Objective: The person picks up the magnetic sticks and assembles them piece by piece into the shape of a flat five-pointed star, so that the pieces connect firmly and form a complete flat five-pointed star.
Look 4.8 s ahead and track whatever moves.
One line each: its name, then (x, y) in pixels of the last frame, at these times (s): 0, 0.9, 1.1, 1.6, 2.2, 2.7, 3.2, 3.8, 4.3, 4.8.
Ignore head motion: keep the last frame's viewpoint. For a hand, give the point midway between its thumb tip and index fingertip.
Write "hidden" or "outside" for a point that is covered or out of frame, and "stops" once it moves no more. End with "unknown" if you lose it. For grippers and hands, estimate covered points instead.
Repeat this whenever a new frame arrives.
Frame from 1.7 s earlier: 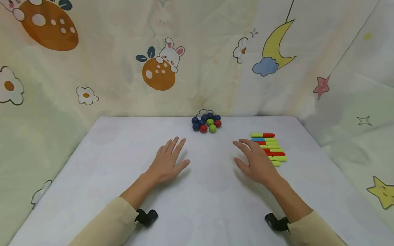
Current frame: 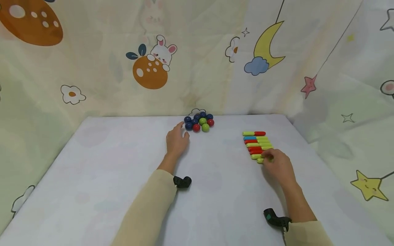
dark blue magnetic ball: (189, 126) (187, 125) (187, 125) (187, 128) (185, 134) (184, 142) (186, 147) (189, 152) stops
yellow-green magnetic stick: (264, 161) (262, 162) (262, 162) (262, 162) (257, 155) (241, 149) (230, 147) (215, 146) (205, 150) (202, 151)
left hand: (186, 127) (187, 124) (188, 124) (188, 127) (186, 134) (186, 143) (188, 146) (192, 152) stops
right hand: (267, 159) (264, 164) (263, 164) (262, 163) (256, 155) (241, 149) (229, 147) (214, 147) (204, 151) (202, 152)

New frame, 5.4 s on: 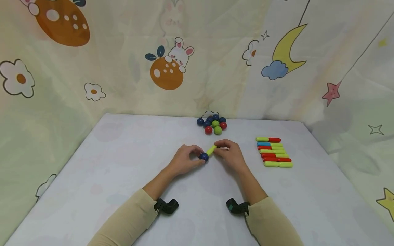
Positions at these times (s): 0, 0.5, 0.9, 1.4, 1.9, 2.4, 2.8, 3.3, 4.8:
yellow-green magnetic stick: (211, 150) (209, 149) (204, 148) stops
yellow-green magnetic stick: (272, 164) (272, 164) (272, 164) (272, 164) (272, 164) (272, 164) (272, 164) (273, 166) (254, 155)
right hand: (216, 147) (213, 147) (211, 149) (225, 152) (250, 151) (269, 152) (274, 160) (273, 166) (253, 157)

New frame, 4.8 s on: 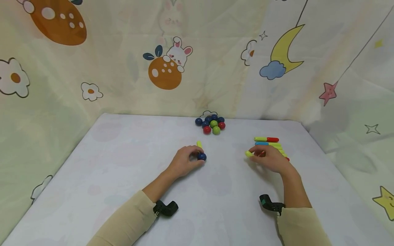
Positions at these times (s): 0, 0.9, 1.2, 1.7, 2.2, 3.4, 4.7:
yellow-green magnetic stick: (252, 154) (232, 152) (223, 153) (216, 155) (213, 156) stops
right hand: (252, 157) (231, 154) (222, 155) (215, 156) (212, 158) (222, 138) (219, 132)

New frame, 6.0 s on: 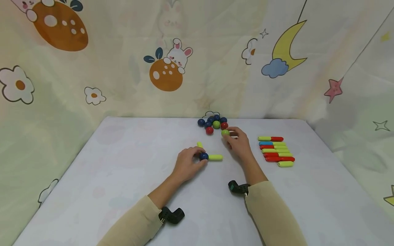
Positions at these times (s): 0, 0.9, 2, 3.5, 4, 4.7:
green magnetic ball: (225, 133) (229, 146) (227, 156) stops
right hand: (227, 132) (230, 146) (228, 156) (259, 154) (271, 154) (285, 157)

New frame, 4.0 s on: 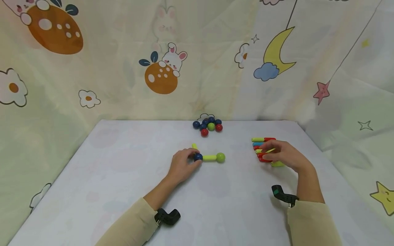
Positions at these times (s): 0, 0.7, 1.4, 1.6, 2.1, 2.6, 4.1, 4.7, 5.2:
yellow-green magnetic stick: (278, 164) (278, 164) (278, 167) (277, 167) (276, 164) (274, 157) (247, 144) (234, 141) (228, 144)
right hand: (264, 154) (277, 157) (281, 167) (281, 168) (280, 166) (276, 157) (249, 143) (236, 140) (231, 142)

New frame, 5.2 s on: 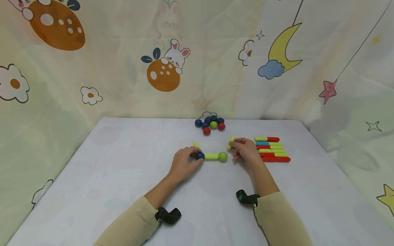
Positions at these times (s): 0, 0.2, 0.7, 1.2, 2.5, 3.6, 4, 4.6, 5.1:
dark blue magnetic ball: (200, 156) (200, 157) (200, 157) (199, 155) (190, 150) stops
yellow-green magnetic stick: (212, 156) (211, 157) (212, 157) (210, 157) (198, 159) (194, 159) stops
green magnetic ball: (223, 156) (223, 157) (223, 157) (221, 159) (204, 167) (198, 169) stops
yellow-green magnetic stick: (231, 143) (229, 145) (226, 147) (228, 150) (216, 167) (210, 172) stops
left hand: (203, 156) (203, 157) (203, 156) (202, 155) (193, 148) (191, 148) stops
right hand: (233, 141) (231, 143) (228, 144) (230, 146) (223, 167) (212, 133) (209, 132) (210, 132) (214, 134)

